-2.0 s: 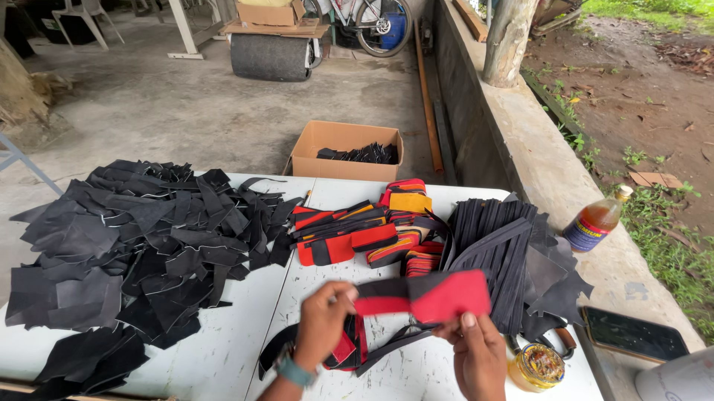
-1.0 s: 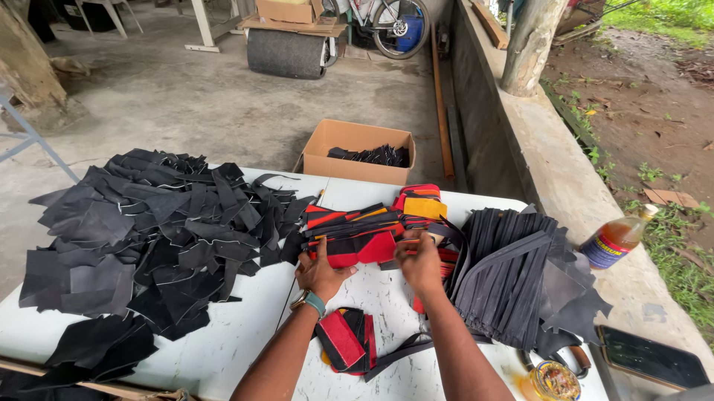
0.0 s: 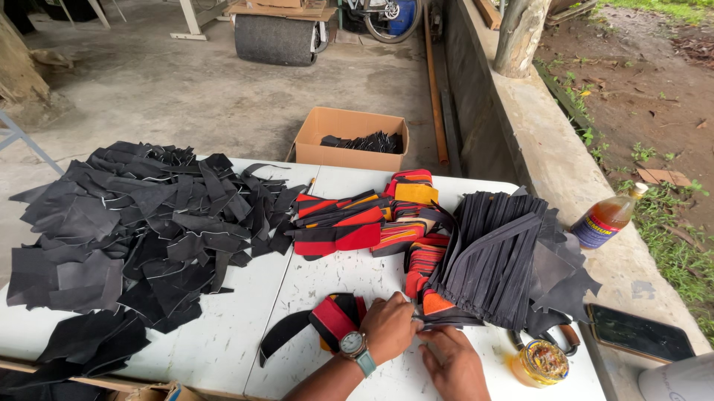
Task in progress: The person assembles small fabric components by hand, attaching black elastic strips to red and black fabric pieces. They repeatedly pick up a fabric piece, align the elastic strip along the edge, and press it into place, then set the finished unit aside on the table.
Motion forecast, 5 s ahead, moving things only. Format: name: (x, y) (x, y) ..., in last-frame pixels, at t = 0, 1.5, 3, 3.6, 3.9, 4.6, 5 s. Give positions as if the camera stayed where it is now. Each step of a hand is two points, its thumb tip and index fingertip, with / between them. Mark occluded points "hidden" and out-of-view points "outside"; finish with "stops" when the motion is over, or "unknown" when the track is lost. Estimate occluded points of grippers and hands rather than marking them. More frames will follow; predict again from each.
black elastic strip: (422, 323) (322, 270) (352, 278) (370, 323) (385, 349) (388, 365) (386, 365)
red fabric piece with black edge: (332, 320) (332, 320) (376, 317) (423, 341) (416, 362) (413, 363) (424, 364)
black elastic strip: (446, 323) (423, 351) (470, 324) stops
left hand: (418, 325)/(410, 318) (317, 288)/(315, 265) (359, 253)/(361, 247) (372, 310)/(375, 307) (389, 336)/(397, 313) (395, 349)/(402, 322) (389, 344)/(398, 318)
right hand: (422, 353)/(423, 334) (438, 343)/(438, 324) (389, 337)/(386, 312) (426, 328)/(426, 309) (417, 335)/(420, 330) (418, 329)/(420, 329) (424, 331)/(427, 332)

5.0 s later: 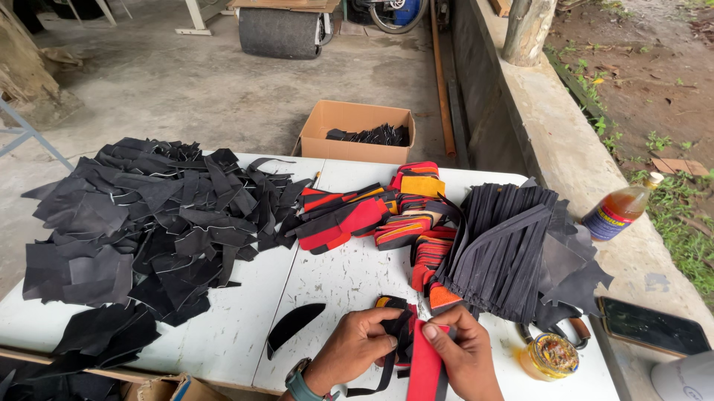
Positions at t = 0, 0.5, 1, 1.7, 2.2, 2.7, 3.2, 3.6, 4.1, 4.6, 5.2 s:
black elastic strip: (389, 362) (395, 359) (388, 343) (403, 358) (403, 351) (411, 345) (407, 341) (406, 343) (407, 338) (404, 329) hidden
red fabric piece with black edge: (427, 362) (416, 361) (408, 364) (436, 350) (427, 350) (443, 347) (437, 342) (437, 341) (437, 336) (425, 334) (420, 335)
left hand: (392, 341)/(401, 315) (401, 341)/(407, 320) (407, 322)/(404, 324) (407, 344)/(416, 329) (406, 337)/(403, 337) (411, 345)/(423, 335) (404, 352)/(415, 335) (403, 359)/(415, 341) (405, 364)/(410, 350) (403, 339)/(401, 347) (413, 317)/(407, 317)
right hand: (428, 328)/(431, 330) (419, 327)/(421, 326) (411, 343)/(422, 313) (432, 337)/(426, 310) (419, 338)/(421, 303) (437, 349)/(428, 318) (431, 344)/(425, 330) (429, 343)/(424, 337) (427, 334)/(427, 323) (422, 333)/(430, 304) (411, 339)/(425, 303)

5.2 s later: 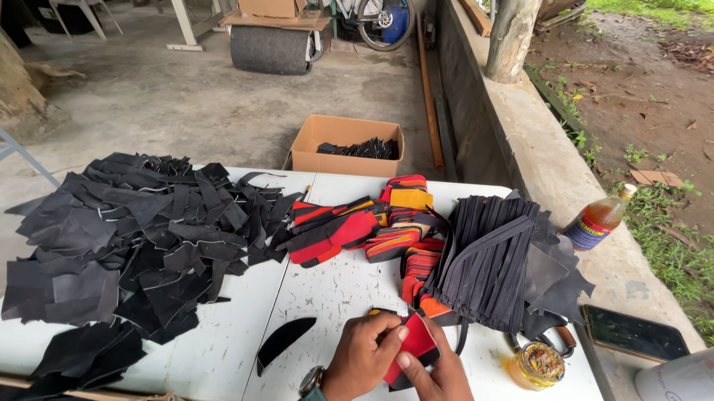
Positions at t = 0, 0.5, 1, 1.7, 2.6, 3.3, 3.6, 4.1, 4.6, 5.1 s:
black elastic strip: hidden hidden hidden (335, 340) (424, 312) (417, 316) (417, 317) (418, 302) (419, 317) (417, 316)
red fabric piece with black edge: (412, 348) (395, 364) (392, 330) (366, 292) (441, 279) (435, 283) (433, 284) (431, 290) (441, 282) (439, 285)
dark gray and yellow fabric piece: (383, 313) (383, 313) (383, 313) (384, 334) (445, 351) (435, 341) (435, 342) (434, 345) (442, 348) (435, 351)
left hand: (404, 330)/(399, 330) (394, 342)/(388, 344) (363, 321)/(361, 320) (342, 315)/(348, 319) (421, 307)/(426, 310) (418, 310)/(422, 315) (417, 313)/(420, 318) (428, 313)/(419, 319) (413, 331)/(423, 326) (418, 326)/(418, 329)
right hand: (403, 352)/(416, 316) (407, 344)/(407, 338) (403, 311)/(403, 309) (387, 352)/(381, 319) (440, 333)/(438, 328) (434, 316)/(434, 322) (433, 318)/(433, 322) (434, 334)/(433, 309) (435, 339)/(439, 298) (425, 343)/(440, 300)

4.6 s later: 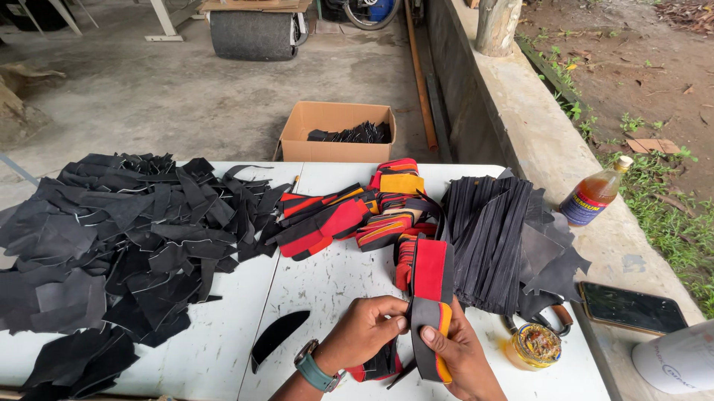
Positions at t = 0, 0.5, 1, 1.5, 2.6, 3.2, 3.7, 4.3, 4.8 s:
black elastic strip: (409, 306) (408, 305) (420, 326) (415, 328) (414, 333) (405, 330) (400, 330) hidden hidden
red fabric piece with black edge: (432, 270) (430, 274) (473, 275) (471, 276) (481, 275) (475, 286) (462, 285) (462, 286) (463, 300)
dark gray and yellow fabric piece: (432, 340) (425, 343) (444, 347) (436, 346) (444, 337) (433, 336) (424, 342) (415, 348) (407, 356)
left hand: (404, 322)/(413, 315) (408, 317)/(408, 319) (410, 343)/(421, 334) (406, 350)/(418, 337) (404, 359)/(416, 338) (402, 348)/(398, 321) (399, 349)/(392, 360) (415, 321)/(411, 321) (411, 329)/(403, 330)
right hand: (426, 329)/(430, 286) (416, 333)/(431, 288) (442, 330)/(445, 304) (433, 331)/(445, 302) (431, 335)/(444, 306) (417, 334)/(424, 317) (422, 331)/(431, 306) (418, 342)/(416, 321) (438, 328)/(430, 310)

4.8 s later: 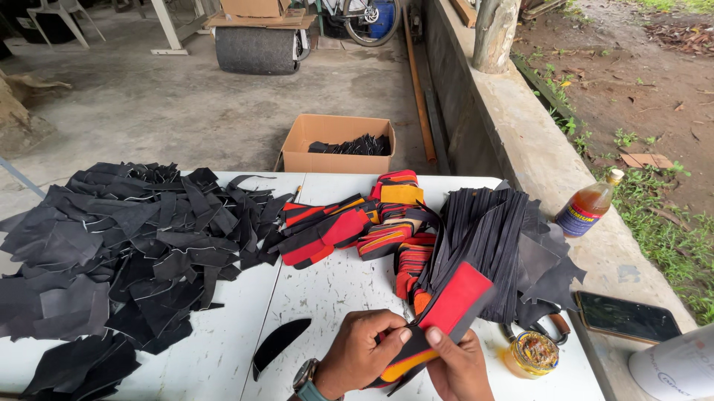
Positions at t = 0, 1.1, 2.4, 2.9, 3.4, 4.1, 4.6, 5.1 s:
red fabric piece with black edge: (457, 301) (476, 323) (337, 226) stops
dark gray and yellow fabric piece: (404, 356) (400, 337) (299, 252) stops
black elastic strip: hidden hidden (409, 355) (411, 358) (474, 343) stops
black elastic strip: hidden hidden (392, 328) (397, 319) (324, 305) (326, 304) (358, 328) (370, 342)
dark gray and red fabric piece: hidden (357, 354) (357, 354) (357, 354) (357, 354) (351, 334) (384, 320) (403, 359)
left hand: (408, 330)/(400, 332) (375, 328)/(365, 334) (378, 321)/(381, 315) (399, 326)/(399, 312) (319, 304)/(321, 298) (320, 307)/(325, 291) (363, 334)/(358, 345) (373, 327)/(382, 321)
right hand: (434, 330)/(426, 313) (430, 321)/(436, 313) (409, 327)/(413, 319) (412, 323)/(412, 319) (380, 339)/(393, 313) (374, 339)/(369, 324) (395, 327)/(395, 309) (407, 336)/(408, 321)

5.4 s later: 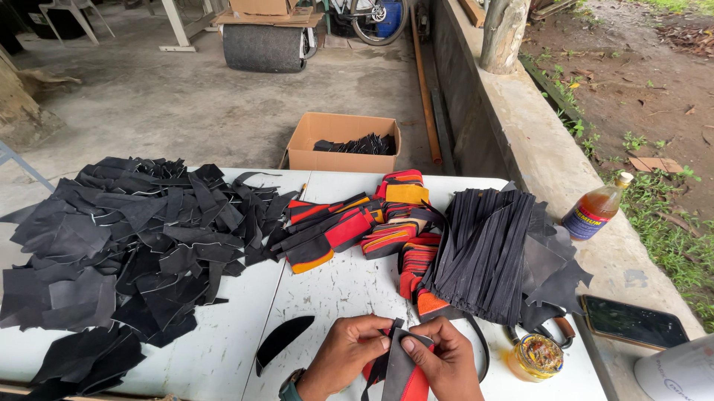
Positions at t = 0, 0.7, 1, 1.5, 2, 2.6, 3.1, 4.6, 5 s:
black elastic strip: (383, 354) (383, 358) (382, 358) (386, 335) (392, 348) (389, 353) (404, 348) (391, 359) (388, 359)
dark gray and red fabric piece: (406, 368) (407, 370) (407, 369) (398, 368) (421, 356) (416, 352) (438, 340) (423, 340) (419, 343)
left hand: (387, 341)/(395, 328) (387, 345)/(394, 336) (387, 347)/(394, 336) (391, 329)/(386, 335) (391, 336)/(397, 330) (388, 354)/(395, 347) (399, 355)/(409, 341) (396, 358)/(394, 366) (398, 347)/(388, 359)
right hand: (407, 343)/(410, 338) (406, 345)/(410, 340) (406, 343)/(409, 338) (400, 358)/(404, 322) (416, 353)/(413, 317) (410, 348)/(410, 313) (430, 343)/(428, 319) (413, 344)/(420, 312) (412, 350)/(426, 307)

